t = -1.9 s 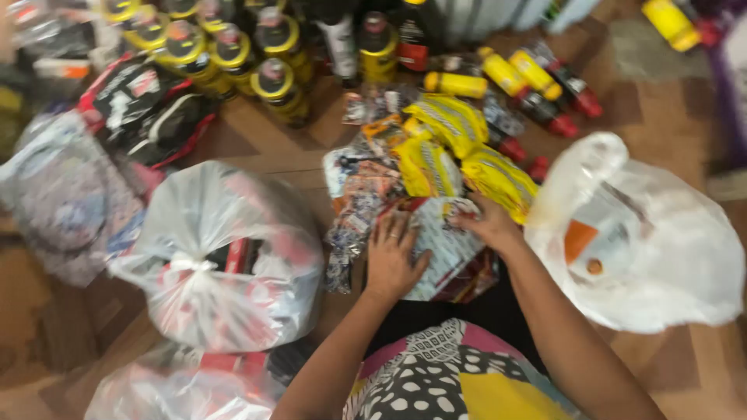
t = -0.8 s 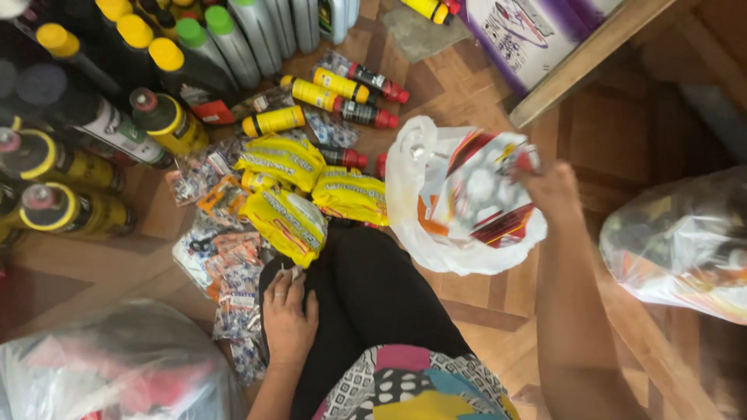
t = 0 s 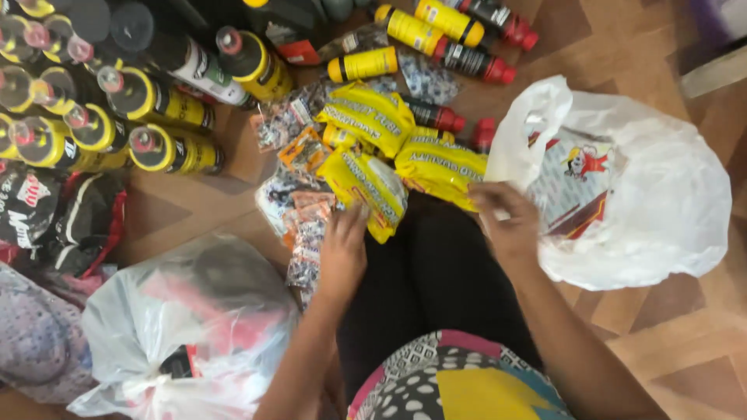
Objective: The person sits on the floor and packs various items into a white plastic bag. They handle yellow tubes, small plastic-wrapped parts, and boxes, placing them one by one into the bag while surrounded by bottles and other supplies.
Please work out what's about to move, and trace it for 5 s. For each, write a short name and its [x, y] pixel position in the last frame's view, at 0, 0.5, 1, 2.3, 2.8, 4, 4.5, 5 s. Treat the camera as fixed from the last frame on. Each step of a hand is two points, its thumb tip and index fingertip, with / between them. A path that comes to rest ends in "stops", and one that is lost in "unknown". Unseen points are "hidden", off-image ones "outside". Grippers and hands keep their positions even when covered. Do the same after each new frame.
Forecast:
yellow inner tube packet: [364, 190] [404, 248] [434, 282] [421, 300] [368, 288] [366, 294] [361, 282] [294, 264]
black GRS motorcycle chain box: hidden [348, 196] [348, 196] [348, 196] [348, 190] [344, 198] [334, 183] [417, 237]
small grey wiping cloth: [357, 243] [362, 254] [368, 268] [411, 281] hidden hidden hidden hidden
left hand: [358, 233]/[371, 212] [432, 280]/[432, 278] [393, 297]/[382, 269] [427, 302]/[408, 262] [354, 296]/[340, 289] [353, 299]/[341, 287] [342, 284]/[337, 274] [277, 273]/[289, 285]
right hand: [470, 197]/[470, 191] [464, 230]/[440, 228] [453, 263]/[447, 247] [440, 305]/[433, 269] [379, 196]/[371, 199] [373, 197]/[376, 194] [347, 185]/[368, 173] [475, 241]/[487, 229]

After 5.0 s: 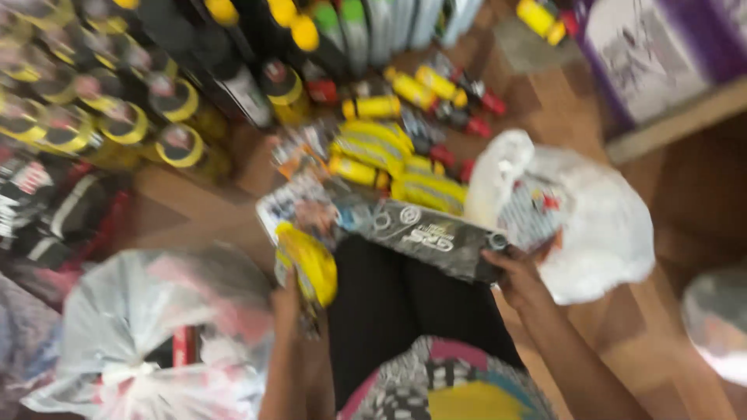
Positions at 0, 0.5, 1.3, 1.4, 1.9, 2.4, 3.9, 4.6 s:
black GRS motorcycle chain box: [434, 239] [474, 277] [477, 276] [470, 277] [474, 288] [457, 285] [536, 227] [551, 243]
black GRS motorcycle chain box: [350, 215] [350, 215] [350, 215] [350, 215] [350, 215] [350, 215] [350, 215] [365, 228]
small grey wiping cloth: hidden hidden hidden hidden hidden [459, 270] [416, 257] hidden
left hand: [294, 269]/[297, 286] [423, 263]/[413, 235] [429, 243]/[415, 222] [404, 231]/[401, 223] [464, 300]/[442, 261] [479, 316]/[490, 299] [424, 268]/[424, 265] [378, 221]/[388, 208]
right hand: [481, 249]/[489, 244] [515, 292]/[518, 279] [491, 309]/[501, 282] [495, 309]/[499, 284] [511, 321]/[514, 267] [489, 272]/[486, 266] [549, 238]/[563, 234] [436, 247]/[434, 235]

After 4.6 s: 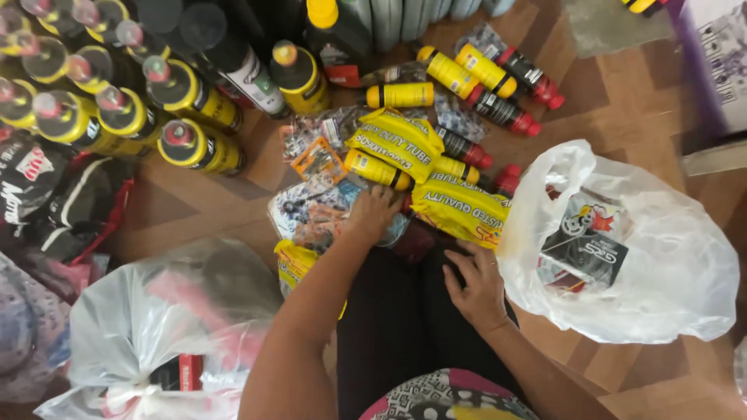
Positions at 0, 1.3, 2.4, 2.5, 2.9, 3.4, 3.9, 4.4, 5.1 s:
black GRS motorcycle chain box: [373, 222] [369, 213] [426, 346] [430, 357] [433, 333] [431, 321] [437, 325] [416, 348] [436, 328]
left hand: [388, 215]/[400, 200] [383, 206]/[389, 197] [466, 399]/[495, 351] [468, 416]/[495, 358] [447, 370]/[452, 335] [420, 291]/[417, 262] [418, 302]/[417, 293] [475, 345]/[454, 343] [327, 307]/[337, 309]
right hand: [446, 265]/[446, 251] [428, 263]/[431, 239] [500, 342]/[489, 306] [498, 330]/[485, 320] [484, 319]/[468, 295] [480, 318]/[465, 307] [480, 335]/[469, 314] [468, 370]/[467, 356] [501, 324]/[488, 319]

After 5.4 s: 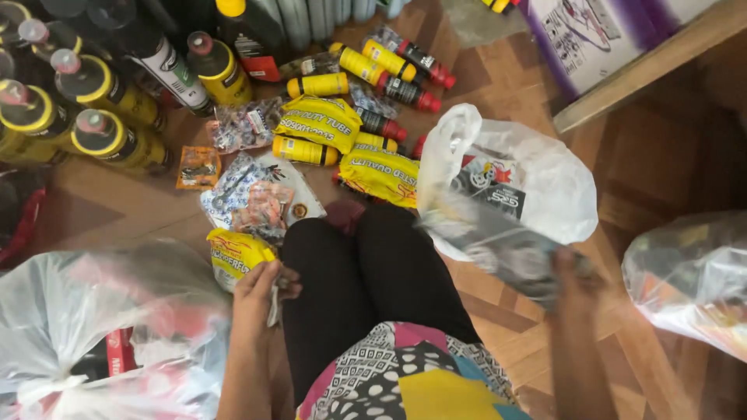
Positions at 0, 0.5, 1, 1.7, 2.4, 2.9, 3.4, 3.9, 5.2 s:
yellow inner tube packet: [379, 176] [379, 176] [379, 176] [350, 184] [381, 230] [376, 251] [396, 256] [371, 245] [356, 162]
black GRS motorcycle chain box: [504, 247] [501, 207] [485, 210] [496, 207] stops
white and orange flat packet: [280, 196] [280, 196] [280, 196] [280, 196] [280, 196] [280, 196] [280, 196] [264, 211] [344, 304]
small grey wiping cloth: [274, 301] [314, 283] [313, 289] [300, 294] hidden hidden hidden [201, 203] hidden
left hand: [271, 266]/[285, 269] [316, 250]/[326, 258] [314, 258]/[321, 268] [305, 268]/[307, 277] [320, 229]/[326, 231] [369, 238]/[371, 225] [197, 233]/[189, 226] [204, 206]/[202, 214] [287, 317]/[280, 316]
right hand: [566, 256]/[566, 254] [549, 195]/[539, 206] [499, 225]/[512, 202] [359, 209]/[363, 161] [402, 202]/[401, 182] [392, 213]/[389, 192] [421, 175]/[414, 159] [325, 201]/[319, 183] [376, 297]/[370, 291]

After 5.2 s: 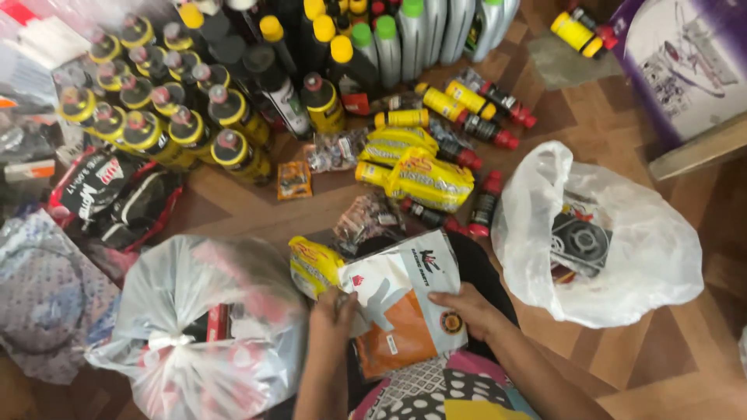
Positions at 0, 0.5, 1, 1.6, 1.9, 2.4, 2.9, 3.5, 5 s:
yellow inner tube packet: [315, 268] [315, 268] [315, 268] [315, 268] [315, 268] [315, 268] [315, 268] [315, 268] [323, 254]
black GRS motorcycle chain box: [579, 243] [579, 243] [579, 243] [579, 243] [571, 239] [559, 233] [545, 229] [597, 228] [560, 217]
white and orange flat packet: [403, 303] [399, 284] [394, 284] [479, 260] [604, 240] [607, 155] [596, 127] [545, 201] [573, 176]
left hand: [354, 300]/[348, 299] [412, 301]/[401, 267] [441, 317]/[443, 290] [396, 280]/[393, 255] [557, 259]/[543, 264] [506, 218]/[503, 209] [529, 202]/[522, 196] [512, 217]/[506, 214] [353, 254]/[325, 244]
right hand: [435, 300]/[430, 295] [436, 278]/[436, 274] [440, 269]/[431, 276] [493, 283]/[488, 267] [663, 249]/[622, 235] [549, 252]/[556, 193] [538, 247]/[573, 225] [572, 245]/[616, 214] [418, 282]/[412, 266]

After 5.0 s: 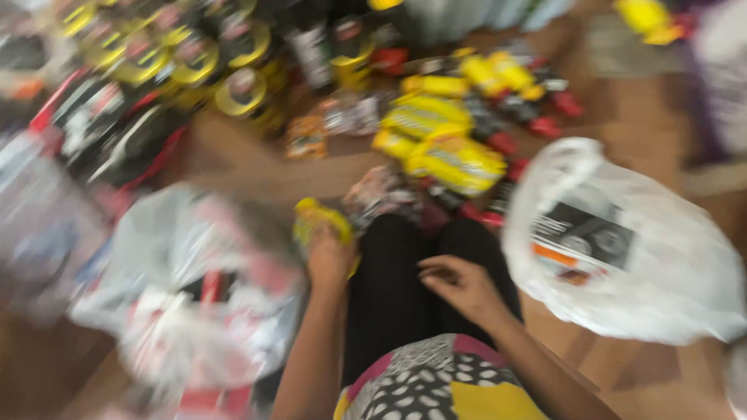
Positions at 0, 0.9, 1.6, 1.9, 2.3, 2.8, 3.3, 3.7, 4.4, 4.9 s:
yellow inner tube packet: [324, 236] [485, 289] [511, 264] [607, 222] [570, 204] [562, 174] [580, 169] stops
yellow inner tube packet: [456, 163] [456, 163] [456, 163] [456, 163] [456, 163] [456, 163] [456, 163] [452, 160] [413, 263] [406, 258]
white plastic carrier bag: [619, 245] [619, 245] [619, 245] [597, 221] [596, 232] [621, 181] [613, 202] stops
small grey wiping cloth: hidden hidden [478, 235] [483, 215] [489, 191] [497, 163] [414, 210] hidden hidden hidden
left hand: [356, 239]/[328, 227] [496, 242]/[500, 225] [467, 244]/[499, 237] [517, 235]/[537, 218] [512, 203]/[507, 199] [507, 172]/[519, 145] [426, 212]/[421, 195] [426, 162]/[419, 165] [371, 235]/[355, 224] [460, 292]/[472, 263]
right hand: [429, 284]/[424, 266] [510, 242]/[475, 234] [595, 275]/[571, 260] [586, 224]/[630, 177] [555, 211]/[554, 170] [537, 201]/[543, 168] [520, 257]/[534, 236] [486, 253]/[486, 239] [460, 259]/[451, 255] [464, 245]/[449, 235]

